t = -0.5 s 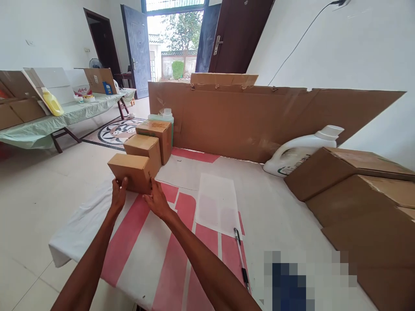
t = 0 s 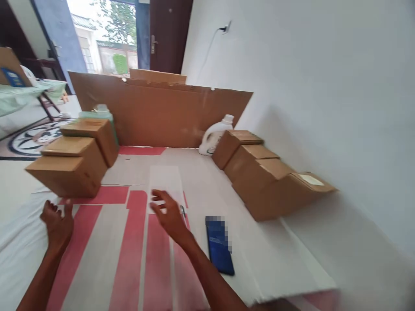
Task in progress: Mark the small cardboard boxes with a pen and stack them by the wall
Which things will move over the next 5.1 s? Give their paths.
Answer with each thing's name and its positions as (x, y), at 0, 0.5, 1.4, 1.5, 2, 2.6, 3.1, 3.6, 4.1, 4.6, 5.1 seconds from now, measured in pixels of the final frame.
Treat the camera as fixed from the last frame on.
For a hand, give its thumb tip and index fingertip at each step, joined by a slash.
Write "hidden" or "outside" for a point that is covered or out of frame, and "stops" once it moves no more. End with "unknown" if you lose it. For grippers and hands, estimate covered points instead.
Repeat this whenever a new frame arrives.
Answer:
narrow cardboard box with white label: (289, 197) (289, 197) (236, 182) (201, 191) (136, 209) (149, 212) (149, 267) (162, 293) (162, 304) (172, 307) (166, 303)
black and clear pen: (184, 213) (184, 213) (184, 213) (184, 213) (184, 213) (184, 213) (184, 213) (184, 213) (184, 213) (184, 213) (185, 226)
left hand: (74, 195)/(52, 197) (168, 205)/(150, 187) unknown
right hand: (155, 203)/(155, 194) (307, 210)/(310, 209) (239, 208)/(228, 202) (209, 214)/(202, 203) (155, 235)/(151, 220) (172, 230)/(165, 221) (177, 292)/(168, 246) (168, 267)/(168, 216) (153, 252)/(159, 212) (162, 249)/(160, 223) (188, 234)/(194, 241)

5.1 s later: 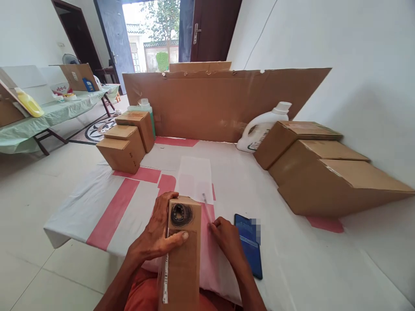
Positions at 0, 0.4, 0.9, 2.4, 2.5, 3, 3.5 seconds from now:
narrow cardboard box with white label: (181, 252) (179, 255) (178, 255) (178, 253) (178, 251) (176, 255) (166, 256)
black and clear pen: (208, 213) (230, 225) (225, 225) (210, 215) (210, 215) hidden hidden
smartphone with blue screen: (249, 244) (249, 244) (249, 244) (246, 242) (245, 244) (211, 244) (190, 244)
left hand: (184, 232)/(177, 195) (184, 232)/(178, 197) (183, 232)/(179, 197) (181, 229)/(175, 196) (180, 229)/(174, 196) (186, 231)/(181, 196) (181, 222)/(176, 195)
right hand: (210, 219)/(215, 227) (199, 212)/(196, 210) (187, 218)/(184, 219) (237, 242)/(246, 249) (238, 243)/(242, 246) (223, 239)/(193, 242) (210, 228)/(170, 242)

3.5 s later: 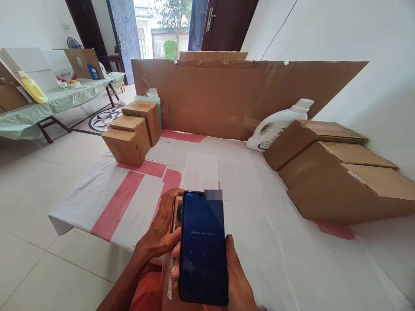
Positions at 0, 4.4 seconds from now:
narrow cardboard box with white label: (174, 255) (110, 150)
cardboard box with torn corner hole: (350, 194) (258, 163)
smartphone with blue screen: (204, 247) (256, 231)
left hand: (190, 221)/(184, 192) (185, 170)/(188, 159)
right hand: (225, 231)/(181, 243) (243, 189)/(236, 171)

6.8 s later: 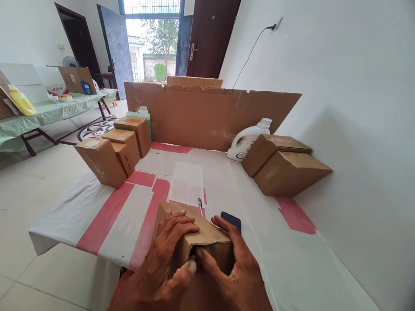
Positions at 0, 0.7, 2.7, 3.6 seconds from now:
cardboard box with torn corner hole: (193, 251) (179, 262) (171, 253) (162, 252)
black and clear pen: (200, 206) (200, 206) (229, 238) (200, 206)
left hand: (193, 262)/(200, 231) (161, 245)/(173, 232) (162, 240)/(166, 218) (146, 230)/(145, 209)
right hand: (205, 241)/(215, 218) (216, 220)/(210, 221) (200, 220)/(194, 227) (202, 216)/(207, 216)

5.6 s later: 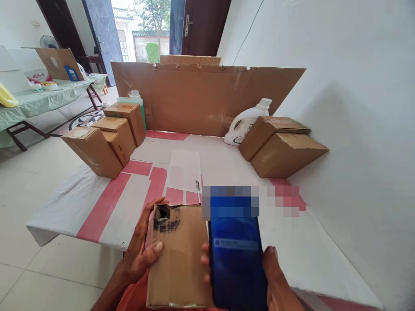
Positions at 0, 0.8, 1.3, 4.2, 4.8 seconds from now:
cardboard box with torn corner hole: (180, 255) (171, 227) (168, 216) hidden hidden
smartphone with blue screen: (235, 251) (230, 219) stops
right hand: (258, 246)/(207, 245) (236, 217)/(236, 218) (181, 233)/(174, 227) unknown

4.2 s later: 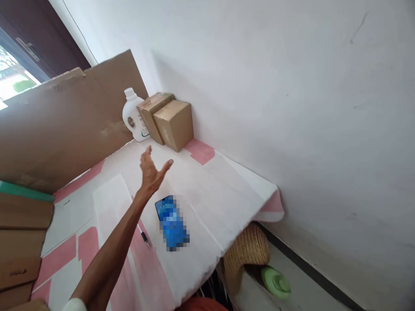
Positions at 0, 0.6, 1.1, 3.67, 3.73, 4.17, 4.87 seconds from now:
taped squat cardboard box: (175, 124) (177, 127) (179, 130) (106, 241) (106, 242) (107, 258) (97, 272)
left hand: (170, 161)/(149, 148) (182, 124)/(159, 112) (178, 137)/(161, 119) (56, 306)/(84, 268) (59, 303)/(84, 268) outside/(90, 287) outside/(51, 307)

